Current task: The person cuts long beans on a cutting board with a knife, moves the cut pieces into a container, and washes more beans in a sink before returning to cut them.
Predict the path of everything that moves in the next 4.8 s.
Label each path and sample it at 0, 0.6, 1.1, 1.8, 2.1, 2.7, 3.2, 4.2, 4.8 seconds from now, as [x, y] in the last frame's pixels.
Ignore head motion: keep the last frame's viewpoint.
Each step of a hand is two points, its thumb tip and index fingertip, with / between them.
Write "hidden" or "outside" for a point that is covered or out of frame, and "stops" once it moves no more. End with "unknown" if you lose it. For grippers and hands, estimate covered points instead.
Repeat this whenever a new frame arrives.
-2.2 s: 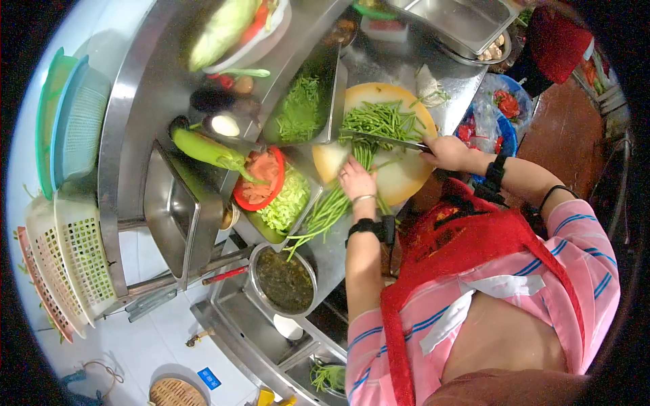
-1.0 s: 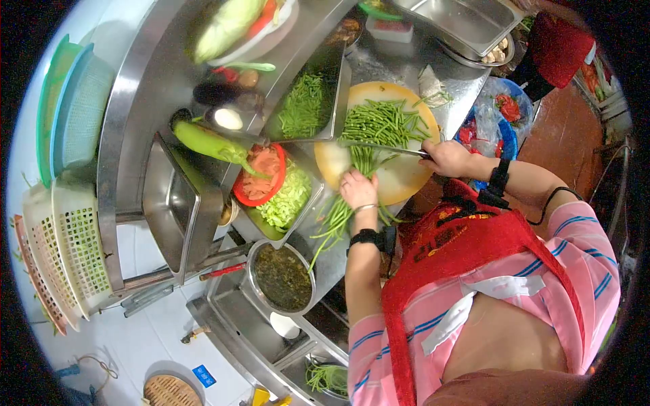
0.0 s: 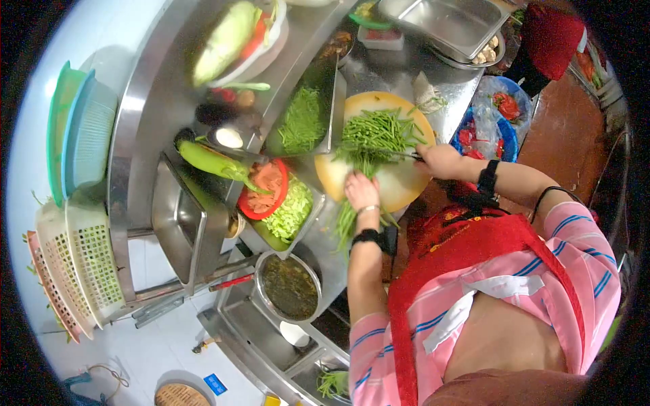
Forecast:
cleaver with dark handle: [386, 152] [370, 170] [370, 165] [369, 170] [383, 155] [368, 168] [371, 164] [386, 156] [369, 168]
bunch of long beans: [359, 193] [359, 202] [364, 198] [362, 198] [356, 183] [357, 187] [365, 184] [362, 169] [359, 182]
left hand: [375, 180]/[355, 172] [375, 192]/[352, 186] [372, 193]/[356, 185] [374, 192]/[352, 187] [367, 182]/[348, 176] [368, 190]/[347, 184] [368, 193]/[353, 182] [371, 180]/[348, 173] [368, 192]/[350, 185]
right hand: [418, 167]/[424, 155] [409, 176]/[409, 164] [408, 171]/[407, 161] [406, 180]/[409, 166] [415, 167]/[419, 154] [401, 178]/[406, 165] [407, 172]/[407, 163] [420, 170]/[425, 156] [401, 177]/[406, 164]

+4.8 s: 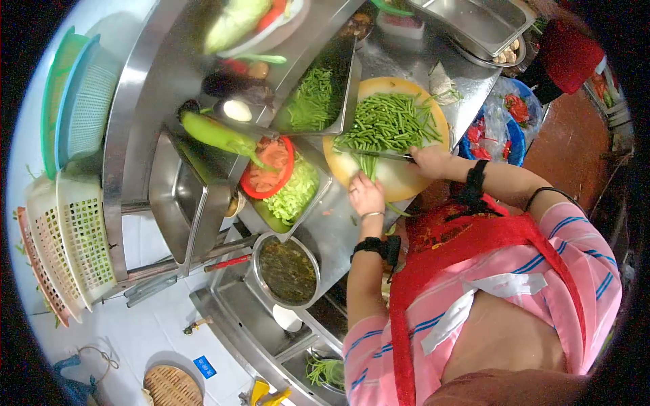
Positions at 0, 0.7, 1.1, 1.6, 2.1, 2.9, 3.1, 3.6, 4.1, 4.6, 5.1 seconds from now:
cleaver with dark handle: [380, 153] [383, 157] [395, 153] [388, 151] [384, 159] [389, 161] [386, 160] [399, 158] [406, 165] stops
single long bean: hidden hidden [396, 216] [396, 216] [396, 216] [396, 216] [375, 214] [336, 209] [371, 206] [377, 202] [374, 189]
left hand: [376, 179]/[359, 170] [375, 183]/[363, 174] [376, 176]/[363, 169] [372, 171]/[364, 166] [377, 186]/[368, 181] [372, 191]/[366, 192] [364, 198]/[358, 197] [314, 221]/[307, 224] [358, 223]/[355, 227] [367, 214]/[369, 219] [370, 186]/[368, 189]
right hand: [412, 167]/[418, 154] [416, 169]/[420, 157] [436, 167]/[438, 154] [421, 166]/[428, 153] [421, 171]/[425, 159] [430, 170]/[428, 159] [427, 172]/[428, 158] [437, 172]/[442, 158] [444, 176]/[449, 161] [446, 179]/[449, 165] [445, 175]/[447, 160]

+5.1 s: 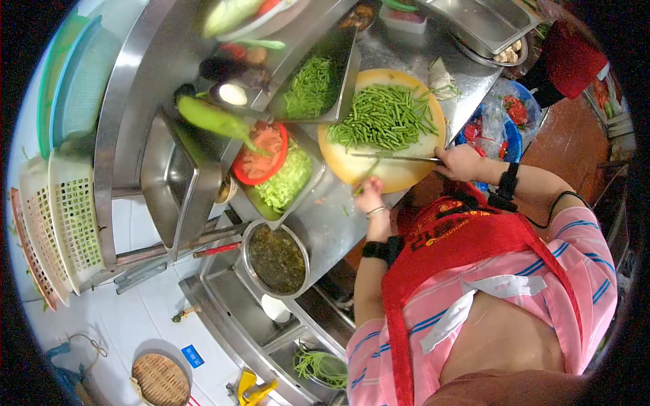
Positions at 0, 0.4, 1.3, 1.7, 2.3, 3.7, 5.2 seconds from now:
cleaver with dark handle: [399, 156] [399, 157] [411, 132] [459, 122] [424, 147] [422, 123] [428, 121]
pile of cut bean pieces: [384, 118] [384, 118] [384, 118] [390, 110] [382, 104] [377, 100] [381, 116]
single long bean: [367, 178] [368, 173] [378, 162] hidden hidden hidden hidden
left hand: [364, 176]/[361, 180] [361, 188]/[359, 188] [378, 174]/[374, 174] [416, 140]/[388, 124] [403, 120]/[387, 112] [393, 114]/[364, 107] [403, 124]/[383, 107]
right hand: [440, 169]/[443, 153] [440, 170]/[444, 155] [453, 157]/[461, 146] [480, 151]/[482, 148] [442, 167]/[440, 160] [448, 149]/[444, 139] [465, 150]/[464, 140]

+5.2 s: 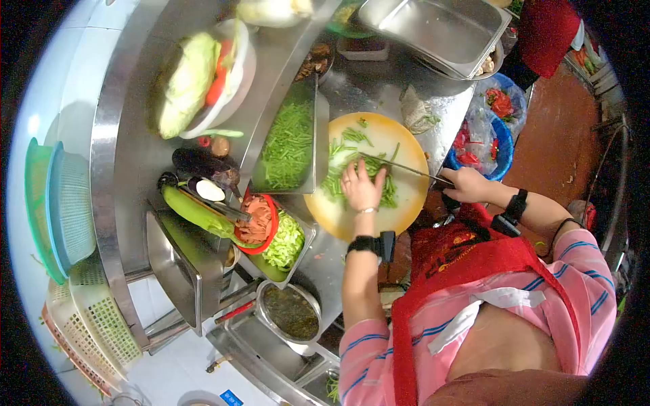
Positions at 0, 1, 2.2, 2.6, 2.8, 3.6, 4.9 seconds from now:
cleaver with dark handle: [406, 168] [407, 190] [381, 164] [413, 159] [405, 178] [345, 137] [405, 195]
pile of cut bean pieces: [357, 175] [357, 169] [366, 185] [366, 182] [366, 177] [286, 143] [286, 143]
left hand: [383, 172]/[359, 160] [376, 172]/[358, 165] [358, 180]/[338, 179] [388, 200]/[357, 178] [391, 180]/[361, 166] [291, 170]/[283, 169] [382, 177]/[366, 172]
right hand: [448, 192]/[447, 180] [434, 216]/[426, 209] [428, 173]/[420, 161] [450, 188]/[445, 184] [445, 204]/[436, 199] [401, 168]/[395, 159] [442, 218]/[434, 215]

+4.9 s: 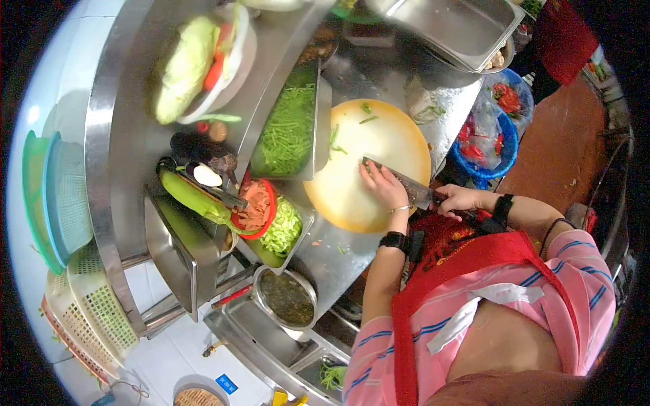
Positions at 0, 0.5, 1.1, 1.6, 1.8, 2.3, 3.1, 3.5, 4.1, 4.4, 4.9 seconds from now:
cleaver with dark handle: [406, 186] [388, 144] [364, 169] [374, 146] stops
bunch of long beans: [332, 376] [332, 376] [332, 376] [332, 376] [341, 381] [337, 391] outside [348, 395] outside [262, 402] outside
left hand: [383, 167]/[367, 161] [284, 172]/[275, 166] [353, 350]/[352, 347] [355, 378]/[357, 377] [349, 366]/[356, 365] [348, 383]/[348, 380] [369, 392]/[367, 393] [364, 391]/[354, 395] [339, 378]/[346, 376] [324, 370]/[332, 367] outside
right hand: [442, 213]/[434, 209] [434, 169]/[423, 157] [387, 163]/[377, 154] [380, 265]/[375, 263] [379, 297]/[373, 296] [345, 361]/[340, 360] outside [360, 388]/[360, 386] outside outside outside

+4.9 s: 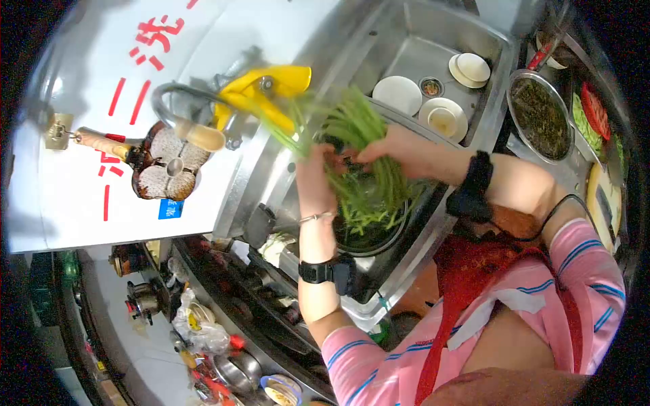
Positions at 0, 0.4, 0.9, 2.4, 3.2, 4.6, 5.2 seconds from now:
cleaver with dark handle: [604, 212] [604, 212] [604, 212] [604, 212] hidden [604, 224] [600, 225]
bunch of long beans: [370, 147] [370, 141] [536, 55] [597, 195] [602, 201] [606, 207] [602, 198]
left hand: [323, 148]/[327, 148] [387, 160]/[324, 126] [470, 139]/[457, 99] [598, 205]/[610, 193] [591, 216]/[604, 196] [597, 221]/[611, 201] [596, 207]/[604, 191]
right hand: [363, 159]/[350, 146] [355, 143]/[343, 131] unknown

